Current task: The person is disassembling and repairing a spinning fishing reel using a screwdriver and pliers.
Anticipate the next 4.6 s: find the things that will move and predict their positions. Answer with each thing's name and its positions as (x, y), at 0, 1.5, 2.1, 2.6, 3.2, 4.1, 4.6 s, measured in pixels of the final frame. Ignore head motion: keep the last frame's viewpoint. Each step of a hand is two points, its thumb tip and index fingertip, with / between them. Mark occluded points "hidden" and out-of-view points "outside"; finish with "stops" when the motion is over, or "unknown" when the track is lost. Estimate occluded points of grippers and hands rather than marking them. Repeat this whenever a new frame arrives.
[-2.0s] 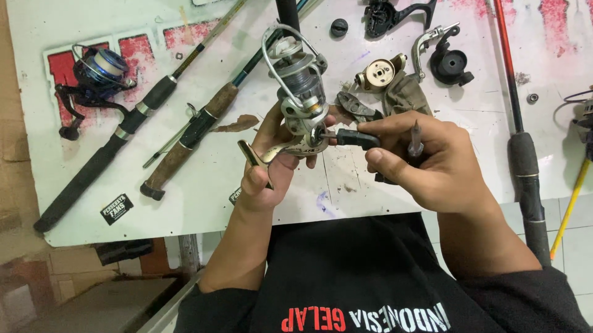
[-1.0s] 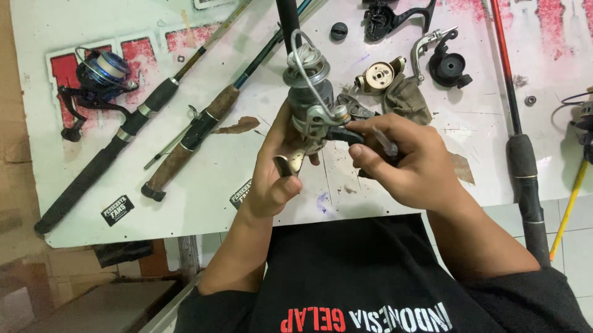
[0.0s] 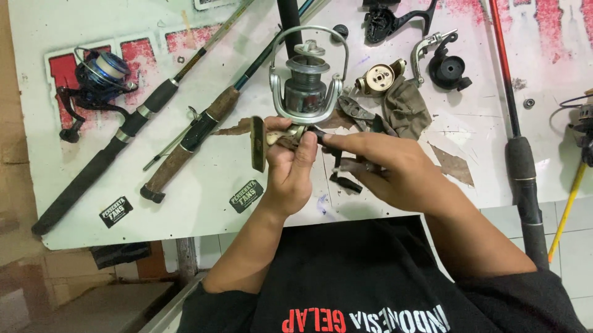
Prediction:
silver and gold spinning reel: (302, 111) (308, 118) (326, 129) (326, 128) (326, 132) (304, 112) (304, 117)
screwdriver: (369, 167) (412, 130) (416, 117) (415, 116) (417, 115) (392, 154) (398, 154)
left hand: (310, 141)/(296, 122) (336, 160)/(286, 127) (336, 174)/(298, 127) (347, 171)/(302, 119) (348, 182)/(304, 117) (315, 150)/(281, 77) (328, 165)/(284, 83)
right hand: (350, 174)/(330, 141) (375, 162)/(380, 122) (369, 130)/(374, 115) (371, 127)/(375, 116) (372, 120)/(375, 107) (352, 177)/(354, 153) (354, 178)/(356, 150)

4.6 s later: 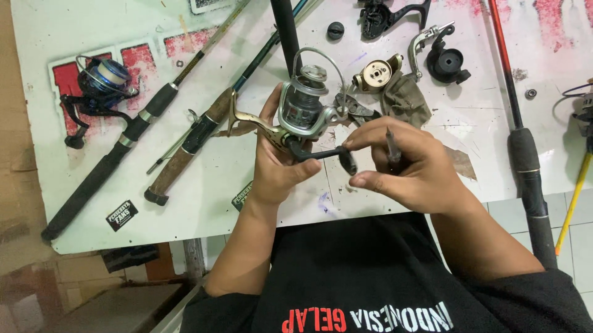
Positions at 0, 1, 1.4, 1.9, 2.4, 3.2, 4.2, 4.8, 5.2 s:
silver and gold spinning reel: (298, 118) (320, 130) (322, 129) (291, 109) (285, 111) (275, 113) (305, 119) stops
screwdriver: (393, 153) (407, 102) (414, 101) (366, 155) (366, 145) (317, 129) hidden (333, 153) (350, 153)
left hand: (323, 166)/(279, 85) (274, 144)/(315, 109) (293, 168)/(318, 106) (320, 155)/(261, 84) (322, 155)/(254, 91) (324, 145)/(240, 91) (320, 152)/(272, 90) (314, 154)/(272, 96) (293, 156)/(264, 89)
right hand: (350, 179)/(351, 150) (370, 106)/(368, 84) (380, 103)/(373, 76) (333, 173)/(336, 139) (335, 154)/(351, 123) (325, 151)/(324, 128) (332, 152)/(330, 147) (330, 143)/(326, 133) (326, 157)/(330, 140)

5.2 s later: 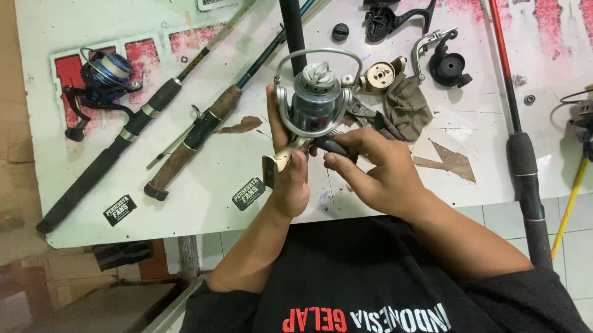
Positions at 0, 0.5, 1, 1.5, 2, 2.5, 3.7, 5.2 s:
silver and gold spinning reel: (311, 116) (311, 121) (314, 135) (316, 137) (315, 134) (329, 129) (310, 123) (278, 114)
screwdriver: (354, 154) (375, 155) (376, 155) (377, 156) (373, 159) hidden hidden (391, 134)
left hand: (298, 155)/(269, 88) (298, 202)/(283, 86) (321, 228)/(313, 124) (323, 225)/(306, 100) (322, 226)/(304, 111) (335, 213)/(307, 95) (312, 207)/(290, 97) (239, 167)/(274, 101)
right hand: (329, 157)/(334, 140) (342, 150)/(344, 135) (353, 152)/(348, 143) (345, 155)/(344, 138) (345, 156)/(341, 143) (358, 140)/(357, 132) (363, 130)/(360, 158) (396, 152)/(389, 124)

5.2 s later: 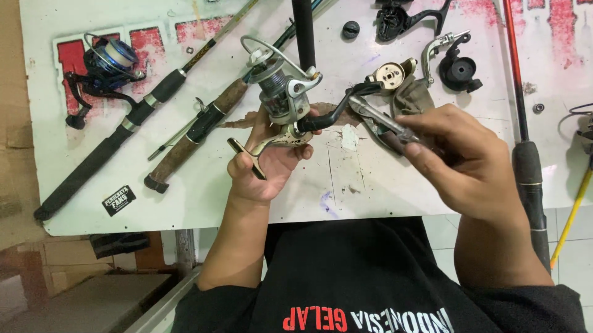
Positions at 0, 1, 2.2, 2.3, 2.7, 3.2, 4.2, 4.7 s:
silver and gold spinning reel: (287, 106) (298, 115) (348, 135) (339, 128) (295, 115) (284, 119) stops
screwdriver: (402, 132) (401, 122) (390, 93) (389, 96) (384, 131) (362, 150) stops
left hand: (245, 159)/(283, 93) (296, 189)/(287, 86) (318, 136)/(338, 104) (309, 132)/(331, 100) (301, 123)/(308, 96) (266, 118)/(297, 94) (269, 117)/(301, 104) (281, 123)/(291, 98)
right hand: (406, 151)/(401, 122) (405, 144)/(412, 117) (364, 113)/(365, 88) (366, 115)/(365, 85) (370, 146)/(356, 128) (364, 169)/(355, 137) (369, 165)/(358, 146) (376, 161)/(358, 150)

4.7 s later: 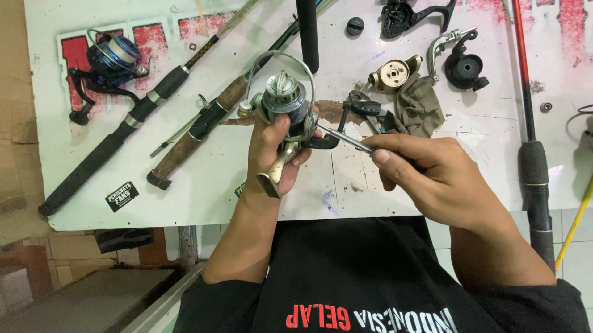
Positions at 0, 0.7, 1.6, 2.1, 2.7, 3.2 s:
silver and gold spinning reel: (284, 117) (281, 119) (279, 113) (284, 117) (288, 127) (313, 122)
screwdriver: (365, 149) (369, 152) (365, 147) (366, 152) (444, 106) (405, 124)
left hand: (283, 119)/(294, 95) (288, 130)/(283, 91) (286, 124)/(281, 87) (292, 130)/(285, 95) (300, 142)/(285, 100) (285, 119)/(320, 94)
right hand: (380, 159)/(362, 147) (385, 154)/(365, 152) (368, 161)/(360, 143) (366, 167)/(361, 147) (446, 117)/(445, 104) (368, 137)/(372, 108)

